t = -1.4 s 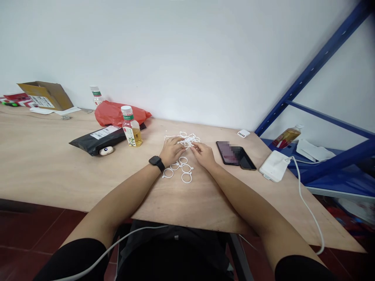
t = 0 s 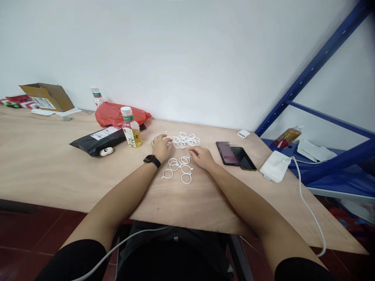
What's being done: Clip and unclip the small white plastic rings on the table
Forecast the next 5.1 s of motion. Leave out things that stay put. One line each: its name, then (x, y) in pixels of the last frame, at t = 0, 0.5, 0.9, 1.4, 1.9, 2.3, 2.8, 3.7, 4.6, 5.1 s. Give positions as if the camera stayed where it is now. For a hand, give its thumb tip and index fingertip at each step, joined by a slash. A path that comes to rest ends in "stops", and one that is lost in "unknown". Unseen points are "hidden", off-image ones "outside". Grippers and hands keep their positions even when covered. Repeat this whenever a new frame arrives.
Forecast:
white plastic ring: hidden hidden (186, 149) (187, 146) (186, 145) (184, 148) (186, 152) (187, 152) (188, 157) (188, 157)
left hand: (172, 142)/(172, 142) (170, 144)/(170, 144) (186, 152)/(188, 151) (184, 149)/(183, 147) (184, 148)/(184, 146) (184, 148)/(184, 147) (186, 152)/(186, 150) (187, 152)/(186, 153) (177, 148)/(176, 149) (170, 137)/(171, 142)
right hand: (191, 151)/(188, 150) (186, 157)/(183, 157) (188, 154)/(186, 144) (190, 151)/(188, 141) (191, 150)/(188, 141) (189, 152)/(183, 147) (189, 152)/(185, 153) stops

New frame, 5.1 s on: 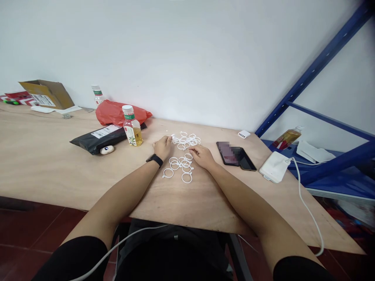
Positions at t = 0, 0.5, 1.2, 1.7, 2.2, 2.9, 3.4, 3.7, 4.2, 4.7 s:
white plastic ring: (171, 137) (167, 134) (167, 140) (161, 138) stops
white plastic ring: hidden hidden hidden hidden (187, 145) (187, 148) (188, 150) (189, 155) (194, 164) (194, 164)
left hand: (171, 137)/(171, 141) (167, 134)/(169, 137) (170, 141)/(169, 137) (182, 149)/(182, 149) (184, 148)/(185, 143) (187, 150)/(186, 150) (188, 150)/(186, 151) (184, 148)/(185, 150) (178, 148)/(180, 149) (188, 150)/(187, 147)

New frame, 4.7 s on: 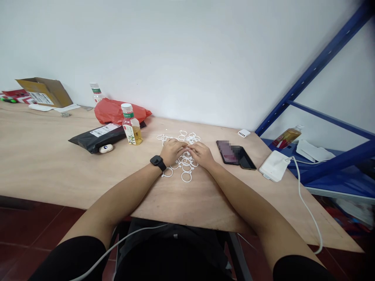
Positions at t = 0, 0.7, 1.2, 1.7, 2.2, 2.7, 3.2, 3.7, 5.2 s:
white plastic ring: hidden hidden hidden (195, 144) (187, 143) (187, 146) (188, 149) (188, 156) hidden
white plastic ring: hidden hidden hidden hidden hidden hidden hidden (196, 145) (187, 145)
right hand: (189, 149)/(186, 148) (190, 150)/(187, 150) (197, 142)/(193, 140) (196, 148)/(194, 146) (190, 149)/(188, 148) (190, 149)/(187, 147) (190, 149)/(187, 150) (197, 145)/(196, 142) (191, 149)/(188, 144)

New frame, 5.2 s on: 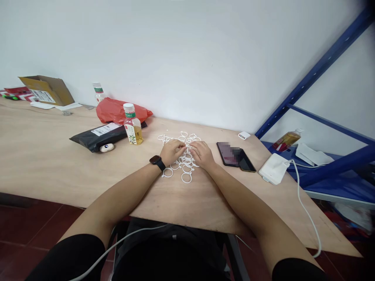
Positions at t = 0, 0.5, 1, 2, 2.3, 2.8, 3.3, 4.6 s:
white plastic ring: (187, 146) (188, 149) (189, 156) hidden hidden hidden hidden hidden

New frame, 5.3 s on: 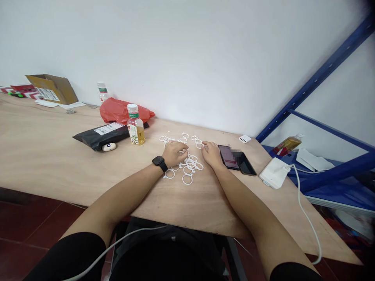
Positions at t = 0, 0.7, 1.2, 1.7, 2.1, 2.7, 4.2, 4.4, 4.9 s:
white plastic ring: (200, 145) (199, 146) (189, 146) (189, 148) (190, 152) (192, 157) hidden hidden hidden
white plastic ring: hidden hidden (194, 140) (194, 140) (194, 140) (195, 144) (188, 147) (189, 147) (190, 151)
right hand: (203, 146)/(201, 143) (201, 149)/(200, 149) (191, 152)/(189, 152) (191, 152)/(187, 149) (193, 149)/(191, 148) (198, 150)/(198, 149) (192, 152)/(190, 154) stops

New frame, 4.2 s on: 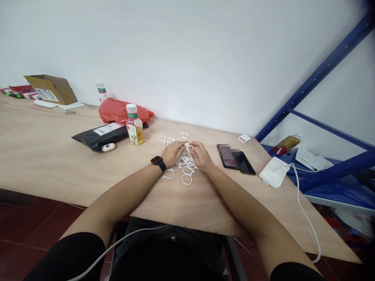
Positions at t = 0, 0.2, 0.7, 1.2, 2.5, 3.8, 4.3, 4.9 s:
white plastic ring: (187, 147) (188, 147) (189, 150) (188, 156) hidden hidden hidden hidden
left hand: (185, 147)/(189, 143) (186, 147)/(188, 145) (188, 150)/(189, 150) (184, 145)/(186, 146) (177, 144)/(177, 143) (182, 149)/(184, 148) (186, 152)/(185, 149) (187, 150)/(185, 152)
right hand: (192, 152)/(189, 153) (192, 152)/(189, 152) (191, 151)/(188, 151) (200, 148)/(198, 143) (196, 147)/(194, 146) stops

